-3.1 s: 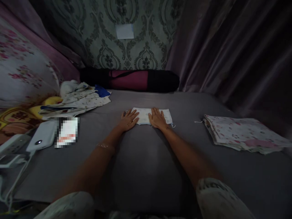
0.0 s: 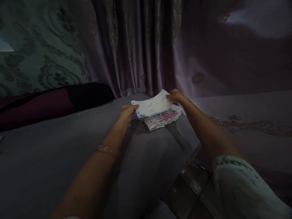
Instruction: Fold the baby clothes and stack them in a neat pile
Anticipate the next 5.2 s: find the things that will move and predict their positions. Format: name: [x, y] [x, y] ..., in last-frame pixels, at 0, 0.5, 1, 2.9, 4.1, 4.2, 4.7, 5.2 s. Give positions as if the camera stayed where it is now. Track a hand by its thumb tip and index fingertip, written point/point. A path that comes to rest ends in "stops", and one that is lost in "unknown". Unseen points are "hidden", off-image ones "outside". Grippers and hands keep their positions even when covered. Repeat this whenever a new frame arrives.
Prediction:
folded white baby garment with blue trim: [153, 106] [163, 108] [160, 112] hidden hidden hidden [157, 113] [157, 113]
white patterned long-sleeved baby shirt: outside outside outside outside outside outside outside [25, 167]
left hand: [139, 106]/[135, 108] [152, 110]/[150, 112] unknown
right hand: [167, 97]/[168, 97] [174, 97]/[176, 97] [172, 102]/[173, 100] [103, 134]/[103, 133] [91, 147]/[92, 143] [91, 146]/[92, 143] [90, 143]/[87, 142] [80, 134]/[86, 132]

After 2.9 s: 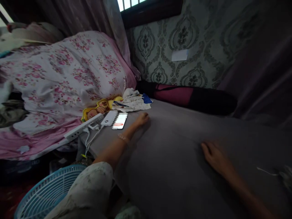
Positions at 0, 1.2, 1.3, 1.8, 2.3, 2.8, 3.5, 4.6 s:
white patterned long-sleeved baby shirt: [135, 104] [137, 102] [137, 101] [159, 119] [171, 133] [194, 150] [187, 147] [190, 145]
right hand: [206, 146]/[202, 143] [188, 145]/[187, 141] [188, 145]/[187, 142] [192, 143]/[187, 139] [213, 138]/[211, 139] [233, 149]/[232, 156] [222, 138]/[218, 141] [235, 137]/[230, 139]

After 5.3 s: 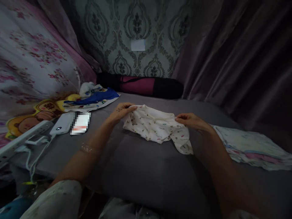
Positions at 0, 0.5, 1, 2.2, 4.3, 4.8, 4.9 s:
white patterned long-sleeved baby shirt: [155, 125] [149, 101] [152, 98] [150, 129] [152, 122] [147, 120] [147, 120]
left hand: [138, 107]/[137, 109] [129, 78]/[128, 80] unknown
right hand: [174, 119]/[176, 120] [186, 82]/[183, 85] [180, 80]/[178, 83] [172, 96]/[174, 100] [179, 121]/[180, 119] [182, 127]/[178, 119] [184, 125]/[180, 119]

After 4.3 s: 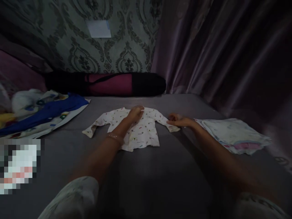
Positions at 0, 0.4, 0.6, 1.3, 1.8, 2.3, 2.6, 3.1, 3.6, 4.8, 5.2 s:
white patterned long-sleeved baby shirt: [137, 129] [131, 128] [131, 127] [131, 127] [131, 127] [130, 127] [130, 127] [133, 128] [133, 128] [136, 126] [136, 126]
left hand: [142, 111]/[144, 109] [152, 115]/[153, 111] [152, 114]/[153, 110] [152, 114]/[153, 110] [155, 115]/[154, 111] [152, 115]/[153, 110] [155, 115]/[154, 111] [154, 113]/[152, 109] [89, 121]/[88, 118] unknown
right hand: [167, 122]/[167, 118] [171, 127]/[165, 119] [173, 124]/[167, 119] [162, 118]/[160, 114] [163, 118]/[163, 114] [177, 117]/[177, 116] [180, 118]/[178, 116] [156, 116]/[155, 112] [140, 112]/[143, 107] [111, 114]/[113, 109] [107, 117]/[111, 111]

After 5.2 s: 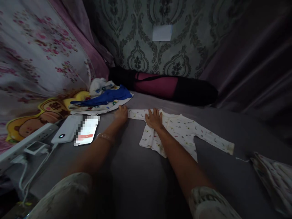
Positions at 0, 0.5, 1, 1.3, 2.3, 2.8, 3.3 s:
left hand: [125, 111]/[125, 109] [150, 115]/[152, 111] [150, 117]/[147, 112] [141, 131]/[137, 134] [144, 134]/[145, 129] [156, 140]/[157, 131] [164, 160]/[161, 152]
right hand: [146, 114]/[149, 109] [174, 117]/[178, 113] [185, 120]/[185, 116] [198, 145]/[197, 152] [195, 148]/[195, 148] [174, 143]/[175, 134] [167, 158]/[165, 153]

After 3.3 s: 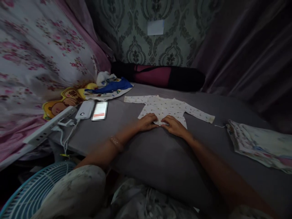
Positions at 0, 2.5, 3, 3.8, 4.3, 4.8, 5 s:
left hand: [159, 127]/[158, 123] [177, 106]/[179, 104] [182, 110]/[182, 105] [184, 113]/[182, 105] [167, 100]/[167, 97] [165, 99]/[164, 95] [163, 101]/[164, 99]
right hand: [162, 125]/[161, 123] [210, 119]/[209, 118] unknown

